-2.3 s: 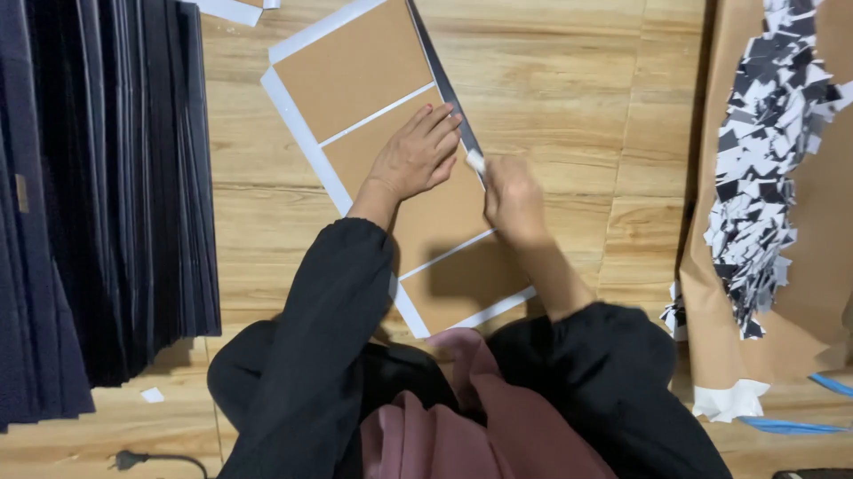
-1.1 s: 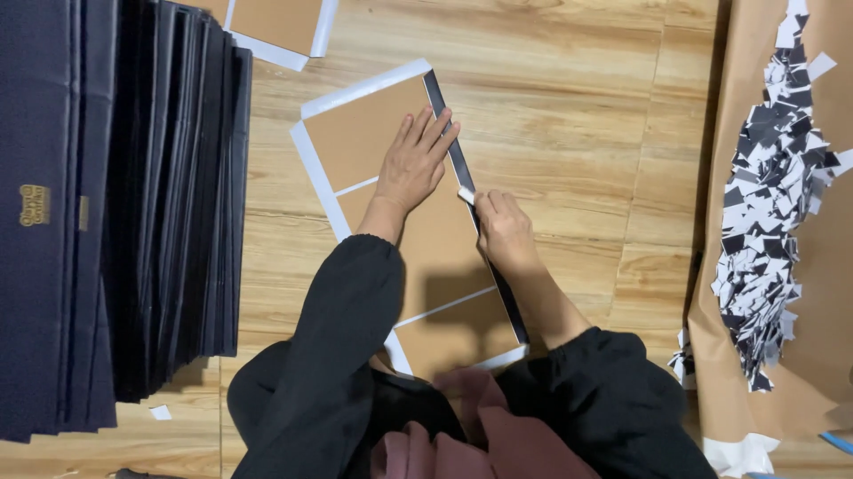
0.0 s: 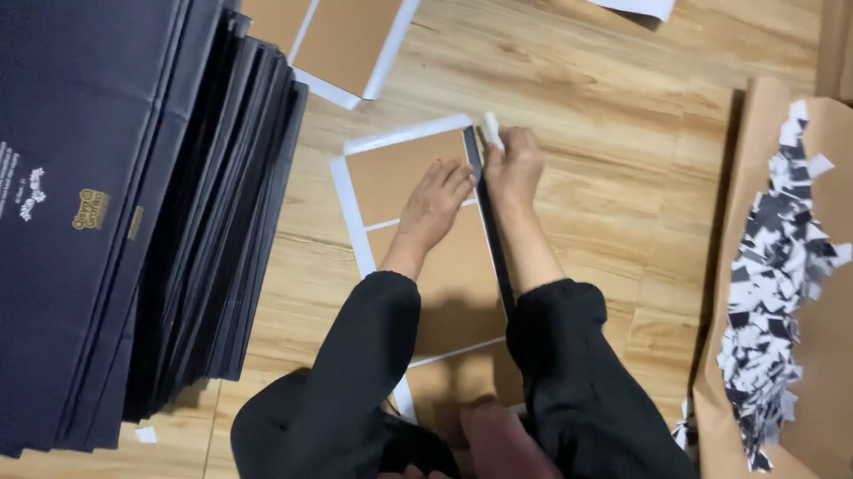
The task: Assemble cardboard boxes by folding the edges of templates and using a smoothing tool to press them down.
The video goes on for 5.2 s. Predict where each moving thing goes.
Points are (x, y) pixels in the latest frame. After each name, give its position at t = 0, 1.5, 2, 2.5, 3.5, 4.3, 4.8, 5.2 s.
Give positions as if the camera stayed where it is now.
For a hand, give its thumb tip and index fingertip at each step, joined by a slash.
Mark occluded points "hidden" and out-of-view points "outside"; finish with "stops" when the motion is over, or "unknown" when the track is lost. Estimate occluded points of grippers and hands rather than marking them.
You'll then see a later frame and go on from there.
brown cardboard template with navy cover: (433, 273) (448, 293) (458, 299) (459, 288) (525, 323) (455, 270) (452, 281) (444, 275)
small white smoothing tool: (493, 132) (538, 373) (586, 373) (533, 385) (650, 380) (650, 380) (610, 338) (528, 376)
left hand: (467, 191)/(472, 181) (500, 375)/(548, 347) (496, 396)/(534, 361) (512, 368)/(534, 351) (447, 178)/(411, 154) (496, 339)/(536, 292) (510, 345)/(528, 303) (508, 324)/(521, 299)
right hand: (492, 145)/(498, 137) (544, 394)/(551, 385) (588, 393)/(603, 391) (545, 414)/(549, 393) (620, 418)/(603, 380) (525, 361)/(530, 334) (600, 344)/(615, 335) (543, 391)/(534, 373)

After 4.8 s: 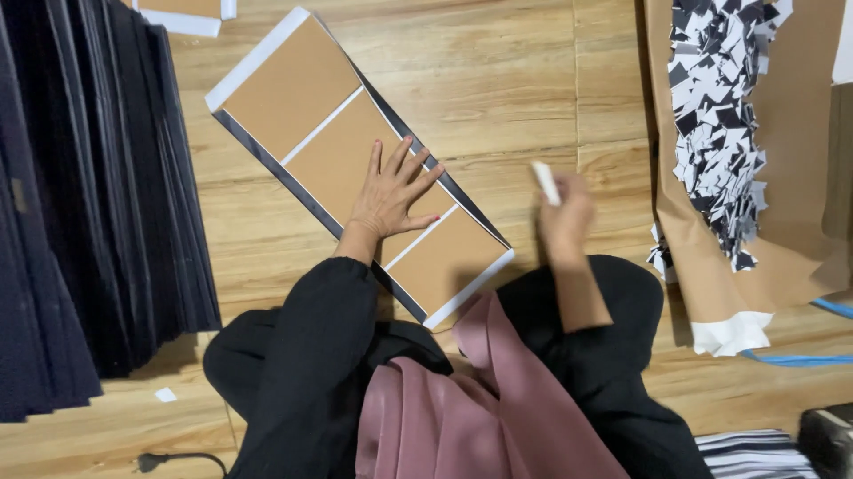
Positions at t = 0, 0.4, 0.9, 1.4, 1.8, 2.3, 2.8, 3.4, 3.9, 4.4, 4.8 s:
brown cardboard template with navy cover: (363, 170) (355, 168) (354, 169) (351, 168) (340, 172) (346, 176) (349, 175) (354, 176) (350, 171) (352, 166) (359, 177)
small white smoothing tool: (548, 184) (473, 243) (465, 207) (463, 230) (398, 133) (394, 167) (357, 104) (347, 26) (309, 20) (442, 210) (487, 242)
left hand: (442, 217)/(445, 169) (434, 197)/(440, 169) (416, 186)/(427, 169) (383, 140)/(393, 102) (370, 137)/(379, 107) (358, 118)/(353, 64) (345, 106)/(333, 70) (337, 102)/(332, 69) (336, 100)/(326, 67) (326, 94)/(308, 54) (440, 253)/(454, 174)
right hand: (542, 194)/(553, 179) (493, 254)/(477, 238) (482, 218)/(482, 214) (480, 238)/(470, 229) (411, 145)/(409, 141) (402, 174)/(401, 172) (369, 111)/(368, 115) (351, 42)/(349, 29) (321, 32)/(319, 31) (448, 211)/(443, 208) (498, 249)/(504, 255)

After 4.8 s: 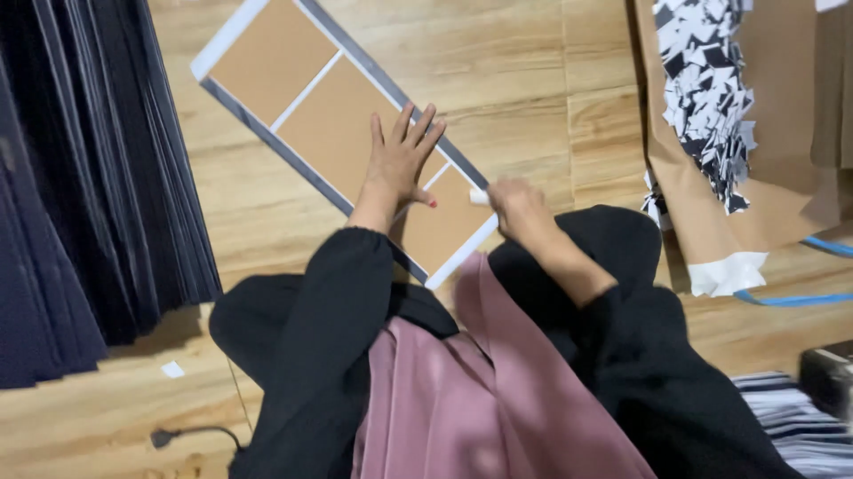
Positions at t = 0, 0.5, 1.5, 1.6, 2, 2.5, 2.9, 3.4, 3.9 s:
brown cardboard template with navy cover: (349, 133) (362, 144) (344, 112) (345, 105) (337, 107) (327, 106) (322, 109) (326, 106) (318, 122)
small white smoothing tool: (481, 197) (495, 211) (639, 124) (639, 124) (625, 126) (486, 71) (478, 165) (487, 60) (555, 172)
left hand: (435, 207)/(444, 125) (430, 224)/(475, 165) (461, 141)/(493, 119) (458, 158)/(495, 118) (472, 156)/(491, 114) (467, 154)/(485, 111) (463, 146)/(478, 115) (457, 140)/(466, 87) (476, 143)/(484, 141)
right hand: (492, 201)/(498, 207) (511, 216)/(504, 203) (489, 161)/(494, 141) (546, 143)/(562, 124) (607, 138)/(629, 133) (490, 87)/(492, 77) (484, 179)/(483, 177) (491, 72)/(493, 65) (549, 186)/(569, 162)

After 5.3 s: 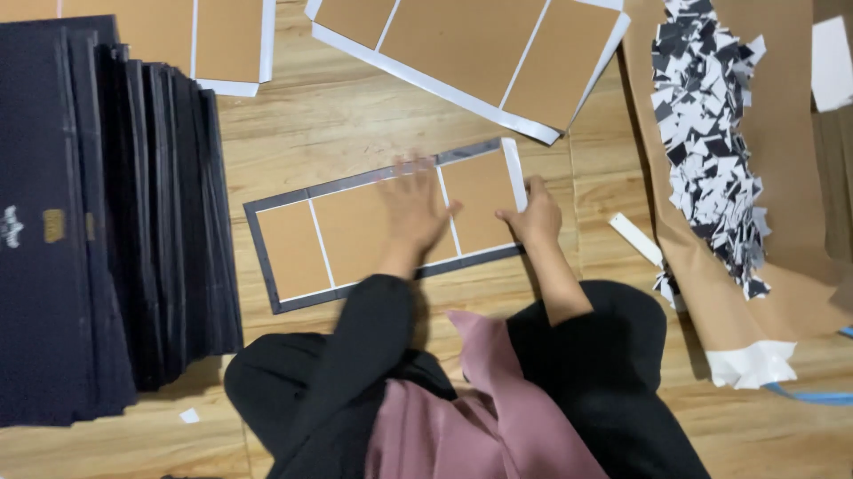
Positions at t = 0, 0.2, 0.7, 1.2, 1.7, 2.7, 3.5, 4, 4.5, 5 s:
brown cardboard template with navy cover: (386, 224) (382, 229) (374, 231) (363, 235) (363, 236) (366, 235) (366, 235) (391, 228) (371, 216) outside
small white smoothing tool: (636, 238) (636, 238) (636, 238) (521, 161) (501, 230) (500, 252) (491, 259) (576, 221) stops
left hand: (460, 198)/(432, 158) (488, 205)/(476, 155) (501, 228)/(514, 188) (492, 230)/(495, 185) (485, 226)/(487, 187) (469, 215)/(474, 175) (458, 203)/(461, 160) (353, 239)/(330, 183) (331, 280)/(324, 258) outside
right hand: (499, 216)/(524, 184) (495, 215)/(514, 180) (568, 225)/(578, 212) (523, 168)/(521, 160) (510, 241)/(511, 244) (507, 259)/(509, 262) (495, 268)/(500, 267) (482, 232)/(501, 192) (509, 187)/(485, 188) (111, 147)/outside

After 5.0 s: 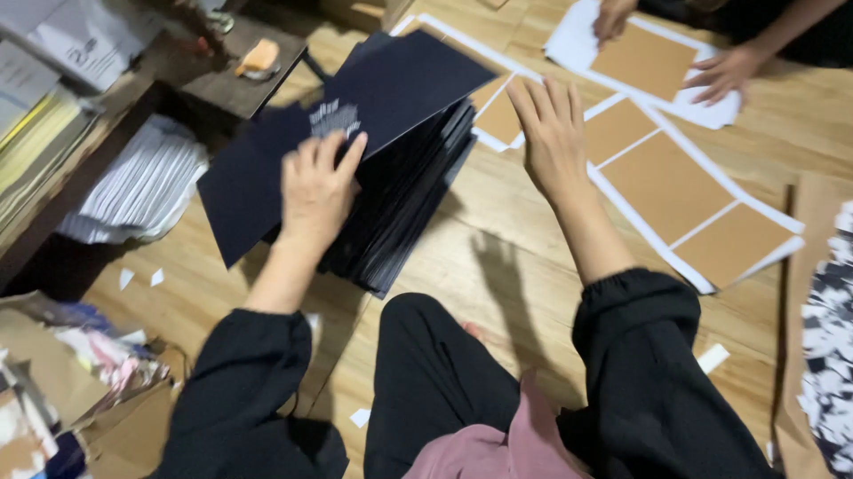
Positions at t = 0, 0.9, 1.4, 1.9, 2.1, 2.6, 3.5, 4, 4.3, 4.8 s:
brown cardboard template with navy cover: (340, 133) (264, 103) (342, 117) (341, 149) (334, 137) stops
brown cardboard template with white flaps: (473, 73) (473, 73) (473, 73) (473, 73) (473, 73) (473, 73) (479, 68) (605, 203) (553, 262) (548, 242)
left hand: (350, 182)/(362, 138) (113, 107)/(78, 98) outside (250, 229)/(231, 222) (351, 230)/(316, 189) (441, 178)/(418, 117) (516, 102)/(521, 97) (570, 260)/(575, 258) (598, 387)/(594, 332) (567, 264)/(604, 257)
right hand: (538, 117)/(513, 85) (530, 143)/(549, 100) unknown

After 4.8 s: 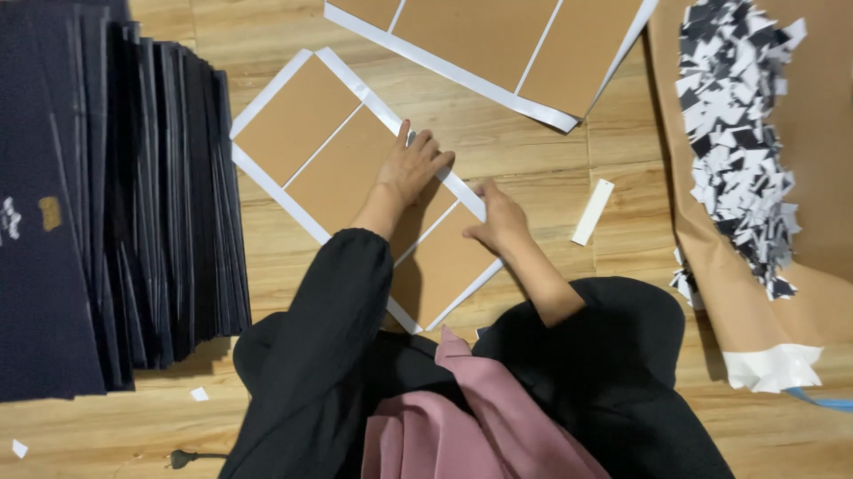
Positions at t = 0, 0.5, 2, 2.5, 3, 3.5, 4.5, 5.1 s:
small white smoothing tool: (592, 212) (592, 212) (592, 212) (520, 183) (457, 255) (441, 239) (375, 146) (379, 201)
brown cardboard template with white flaps: (367, 193) (359, 169) (345, 190) (335, 201) (330, 203) (329, 197) (330, 200) (322, 206)
left hand: (415, 186)/(449, 155) (404, 189)/(433, 143) (423, 235)/(431, 182) (418, 229)/(417, 190) (399, 215)/(411, 192) (395, 210)/(405, 193) (357, 167)/(363, 142) (340, 150)/(345, 107)
right hand: (464, 233)/(476, 194) (470, 220)/(476, 188) (478, 251)/(462, 220) (521, 196)/(529, 187) (470, 256)/(475, 263) (454, 244)/(455, 246) (397, 158)/(394, 153) (394, 207)/(398, 209)

